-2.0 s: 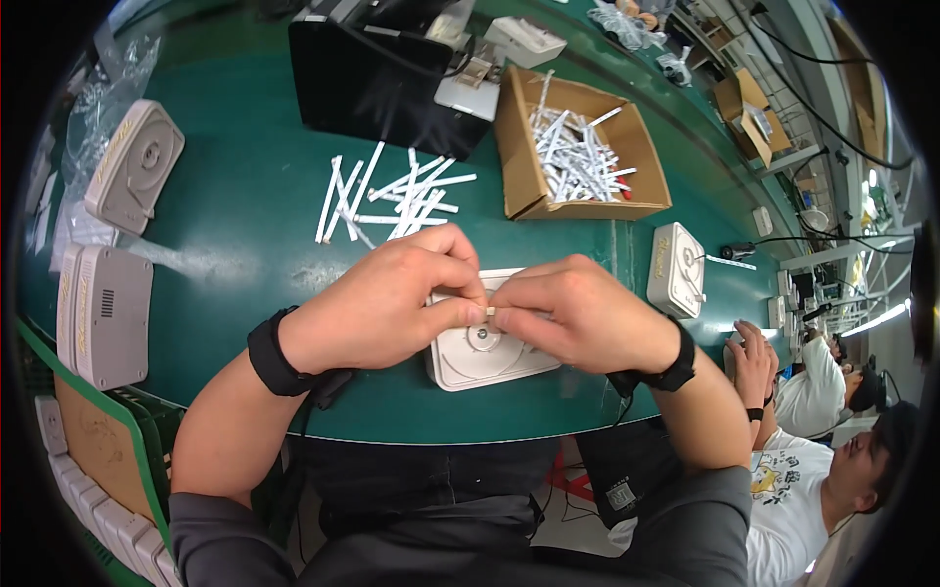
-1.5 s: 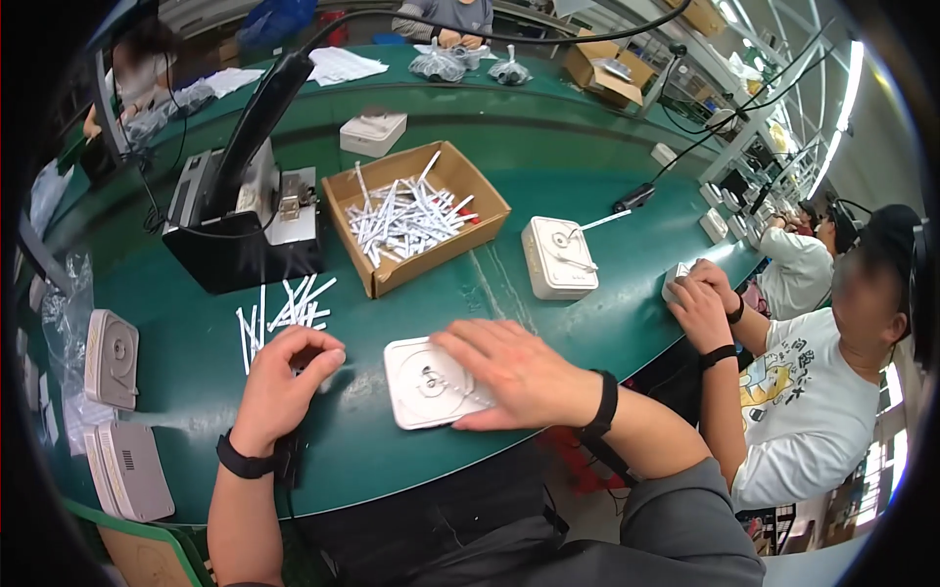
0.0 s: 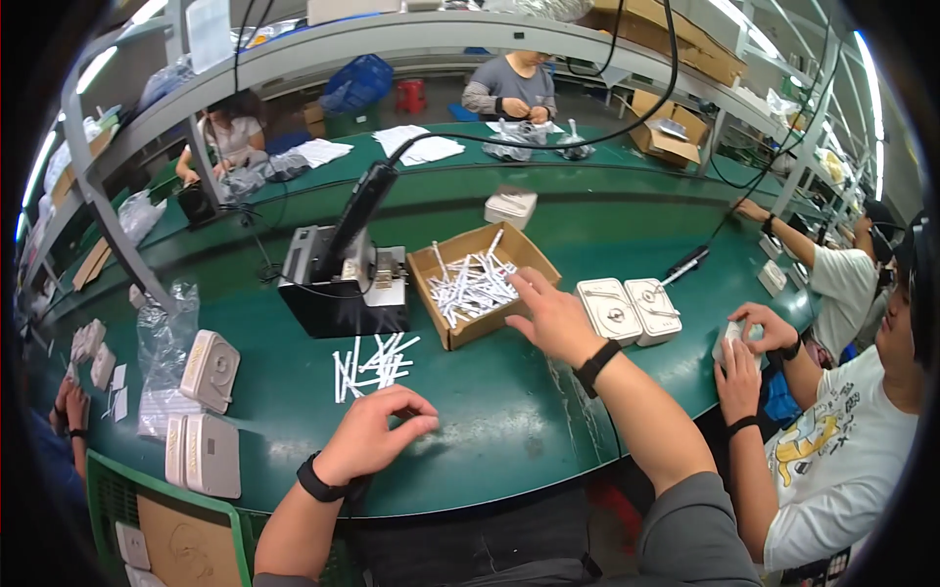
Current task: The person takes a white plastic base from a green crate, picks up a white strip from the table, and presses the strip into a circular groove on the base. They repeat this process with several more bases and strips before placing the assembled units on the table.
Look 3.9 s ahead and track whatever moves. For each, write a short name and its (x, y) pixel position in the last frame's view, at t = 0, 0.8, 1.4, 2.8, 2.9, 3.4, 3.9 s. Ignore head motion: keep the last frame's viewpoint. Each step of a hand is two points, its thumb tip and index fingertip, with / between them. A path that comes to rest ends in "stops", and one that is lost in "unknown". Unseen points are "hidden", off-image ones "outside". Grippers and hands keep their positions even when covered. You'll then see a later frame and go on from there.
white plastic base: (213, 455) (217, 453) (441, 436) (467, 412) stops
white flat strip: hidden hidden hidden (473, 363) (481, 346) (474, 338) (454, 368)
left hand: (426, 417)/(423, 410) (211, 463)/(188, 435) (437, 463)/(447, 430) (464, 377)/(467, 374) (461, 377)/(463, 372) (461, 423)/(461, 410) (458, 414)/(454, 401)
right hand: (516, 320)/(517, 293) (479, 338)/(478, 307) (469, 371)/(467, 346) (474, 363)/(466, 359) (479, 352)/(471, 349) (479, 341)/(469, 336) (462, 367)/(457, 365)

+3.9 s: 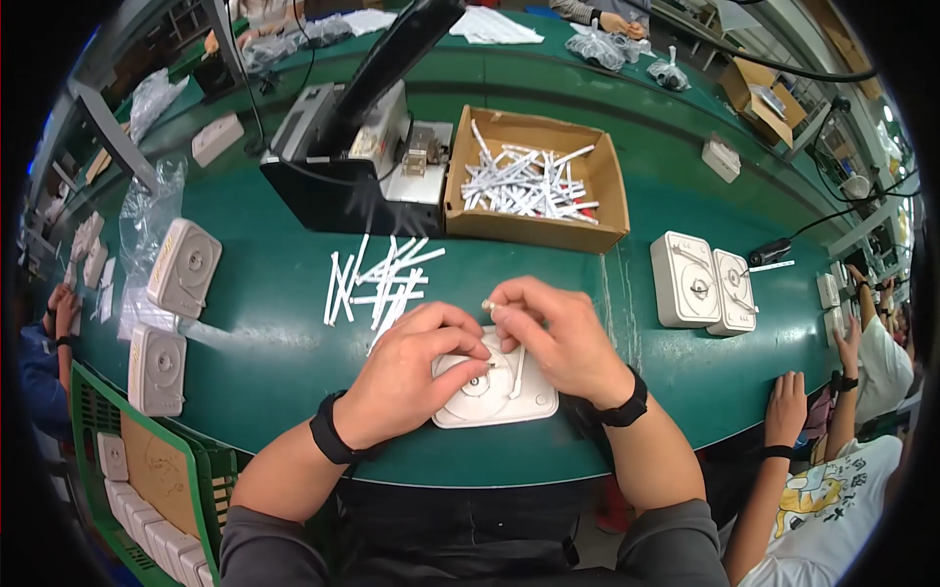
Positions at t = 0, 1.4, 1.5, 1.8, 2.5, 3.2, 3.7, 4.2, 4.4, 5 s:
white plastic base: (493, 380) (474, 377) (472, 379) (471, 384) (468, 398) (469, 399) (472, 405) (467, 410) (470, 413) (452, 398)
white flat strip: (489, 307) (486, 326) (486, 327) (494, 320) (495, 347) (493, 363) (501, 365) (500, 372) (506, 375) (655, 227)
left hand: (480, 369)/(479, 351) (466, 344)/(464, 337) (465, 341)/(462, 334) (466, 345)/(464, 340) (464, 353)/(463, 351) (470, 366)/(467, 362) (474, 369)/(472, 367) (471, 373)/(470, 371) (473, 374)/(471, 372) (447, 293)/(446, 300)
right hand: (500, 308)/(493, 303) (504, 339)/(497, 325) (505, 343)/(497, 330) (504, 329)/(495, 321) (500, 352)/(502, 347) (498, 366)/(493, 357) (496, 376)/(495, 370) (490, 381)/(485, 375) (492, 383)/(486, 375) (491, 386)/(493, 347)

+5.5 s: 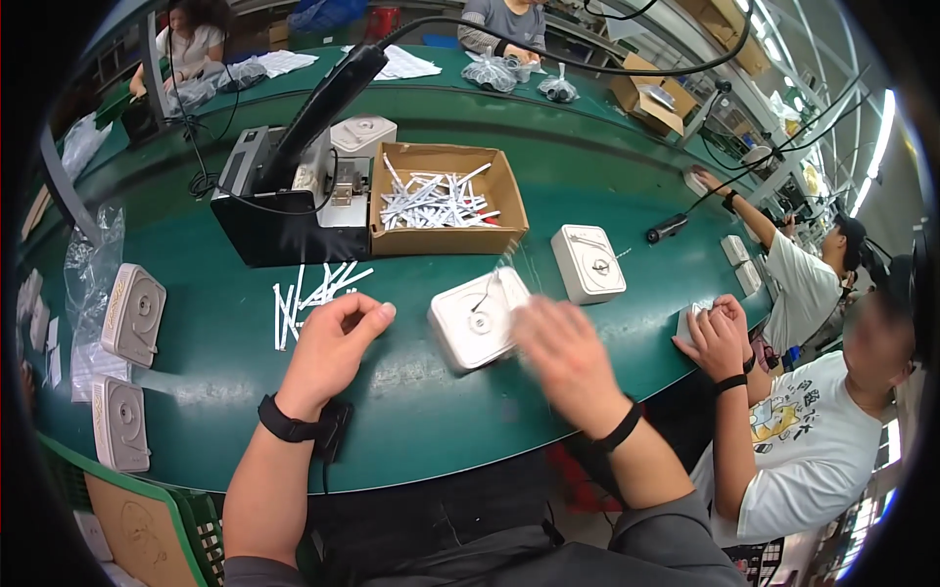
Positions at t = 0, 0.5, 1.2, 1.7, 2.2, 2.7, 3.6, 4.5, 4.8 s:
white plastic base: (482, 318) (511, 289) (571, 261) (586, 264) stops
white plastic base: (122, 424) (122, 424) (122, 424) (122, 424) (125, 424) (421, 384) (426, 370) stops
left hand: (387, 312)/(385, 324) (396, 325)/(387, 337) (408, 341)/(402, 347) (297, 281)/(280, 272) (127, 416)/(95, 371) (402, 363)/(376, 332) (266, 342)/(254, 341) (252, 342)/(245, 325) (250, 346)/(243, 336)
right hand: (539, 349)/(521, 323) (519, 340)/(513, 304) (573, 305)/(584, 273) (437, 333)/(447, 315) (432, 334)/(445, 323) (460, 282)/(465, 284) (454, 298)/(465, 286) (446, 306)/(457, 295) (444, 309)/(455, 298)

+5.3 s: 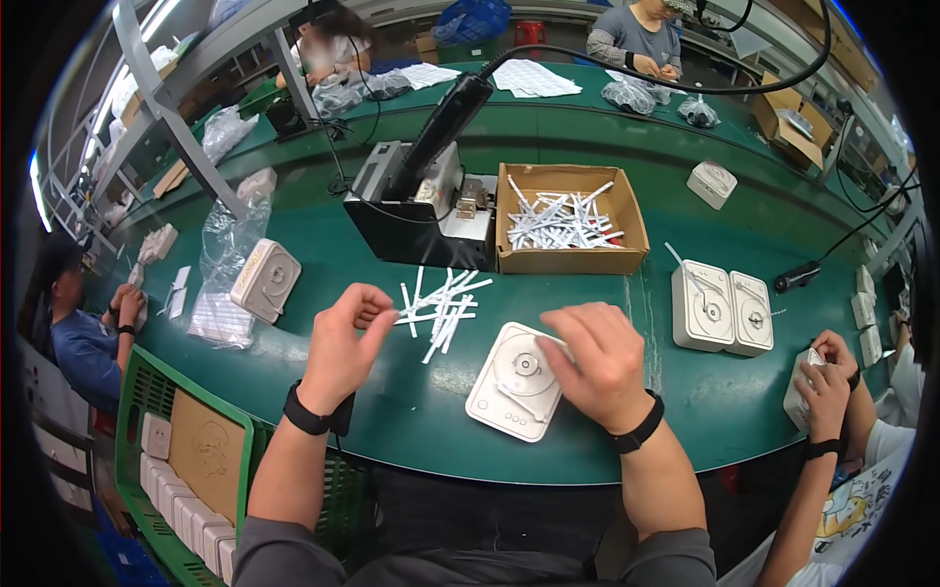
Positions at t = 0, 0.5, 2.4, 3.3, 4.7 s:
white plastic base: (517, 382) (517, 383) (480, 375) (502, 381) (511, 385)
white flat strip: (540, 335) (562, 300) hidden hidden (551, 338)
left hand: (393, 313)/(386, 308) (509, 347)/(509, 326) (485, 370)/(473, 368) (502, 371)/(502, 364) (515, 371)/(522, 368)
right hand: (542, 335)/(547, 319) (566, 316)/(565, 302) (722, 506)/(718, 527) outside (555, 345)/(550, 347)

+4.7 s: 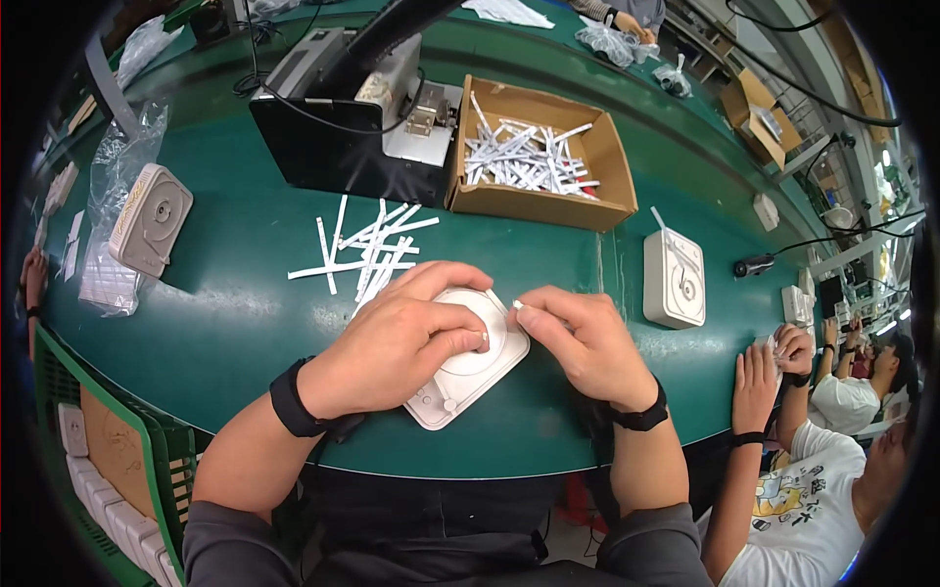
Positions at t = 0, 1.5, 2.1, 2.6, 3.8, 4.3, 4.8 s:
white flat strip: (520, 305) (499, 348) (498, 355) (505, 350) (506, 354) (504, 359) (498, 352)
right hand: (526, 315)/(515, 315) (519, 352)/(513, 340) (515, 359)/(512, 353) (526, 355)/(526, 352) (528, 358)/(523, 353) (517, 367)/(515, 362) (504, 363)/(502, 355)

